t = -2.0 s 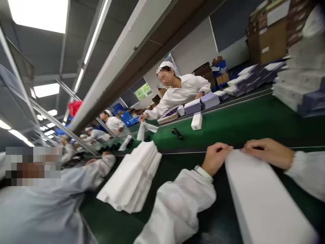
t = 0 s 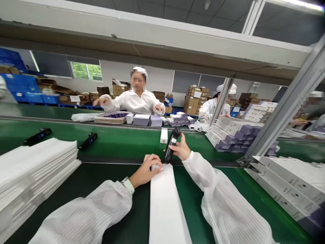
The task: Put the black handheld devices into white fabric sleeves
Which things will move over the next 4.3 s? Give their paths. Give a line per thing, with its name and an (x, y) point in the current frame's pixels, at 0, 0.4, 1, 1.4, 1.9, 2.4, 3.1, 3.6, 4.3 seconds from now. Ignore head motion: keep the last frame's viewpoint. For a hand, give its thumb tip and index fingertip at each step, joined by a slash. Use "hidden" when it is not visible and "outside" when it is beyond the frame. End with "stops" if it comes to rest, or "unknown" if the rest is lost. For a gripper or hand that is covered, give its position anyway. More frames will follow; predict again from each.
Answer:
black handheld device: (88, 141) (88, 141) (88, 141) (88, 141) (88, 141) (88, 141) (88, 141) (88, 141) (160, 137)
white fabric sleeve: (166, 207) (166, 189) (165, 178) (159, 156) (170, 140) (188, 140) stops
left hand: (163, 169)/(163, 169) (162, 162)/(161, 164) (166, 147)/(164, 150) (161, 124)/(159, 126) (161, 164)/(160, 161) (160, 161)/(159, 163) (164, 165)/(161, 168) (159, 158)/(156, 165) (161, 159)/(160, 161)
right hand: (170, 146)/(179, 132) (170, 143)/(175, 132) (169, 138)/(164, 148) (168, 162)/(152, 152) (169, 139)/(171, 140) (162, 165)/(161, 160) (163, 165)/(165, 166) (165, 154)/(164, 159) (159, 141)/(164, 132)

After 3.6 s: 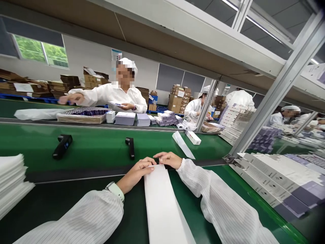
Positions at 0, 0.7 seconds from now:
black handheld device: (131, 147) (152, 141)
left hand: (154, 166)/(150, 175) (156, 167)/(153, 169)
right hand: (159, 159)/(158, 165) (150, 144)/(154, 133)

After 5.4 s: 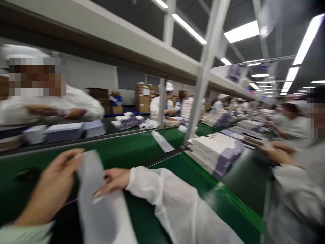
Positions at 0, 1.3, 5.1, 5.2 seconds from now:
white fabric sleeve: (96, 200) (122, 150) hidden hidden
left hand: (83, 158)/(80, 150) (91, 186)/(82, 197) unknown
right hand: (99, 187)/(92, 178) (99, 184)/(105, 183) (106, 183)/(106, 178) (105, 186)/(108, 183)

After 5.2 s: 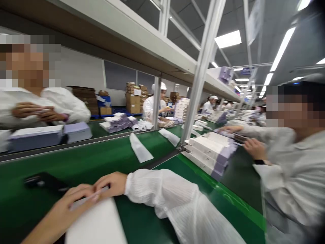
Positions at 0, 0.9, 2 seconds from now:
black handheld device: (46, 183) (89, 159) hidden
white fabric sleeve: (96, 224) outside (106, 208)
left hand: (97, 201)/(93, 199) (90, 196)/(87, 200) (94, 171)/(90, 168)
right hand: (95, 204)/(98, 199) (86, 161)/(92, 148) (91, 168)/(88, 171)

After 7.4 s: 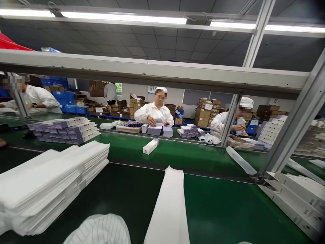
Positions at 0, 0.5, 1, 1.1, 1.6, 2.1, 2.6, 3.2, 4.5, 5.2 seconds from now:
small stack of white fabric sleeves: (169, 207) (169, 207) (168, 210) (167, 208) (173, 202) (169, 191) stops

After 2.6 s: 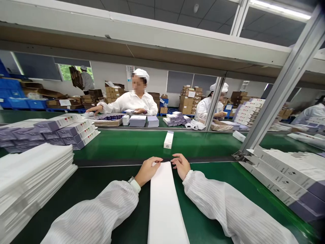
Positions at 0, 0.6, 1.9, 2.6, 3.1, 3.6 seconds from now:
right hand: (175, 160)/(172, 156) (170, 164)/(171, 160) (165, 163)/(165, 166) stops

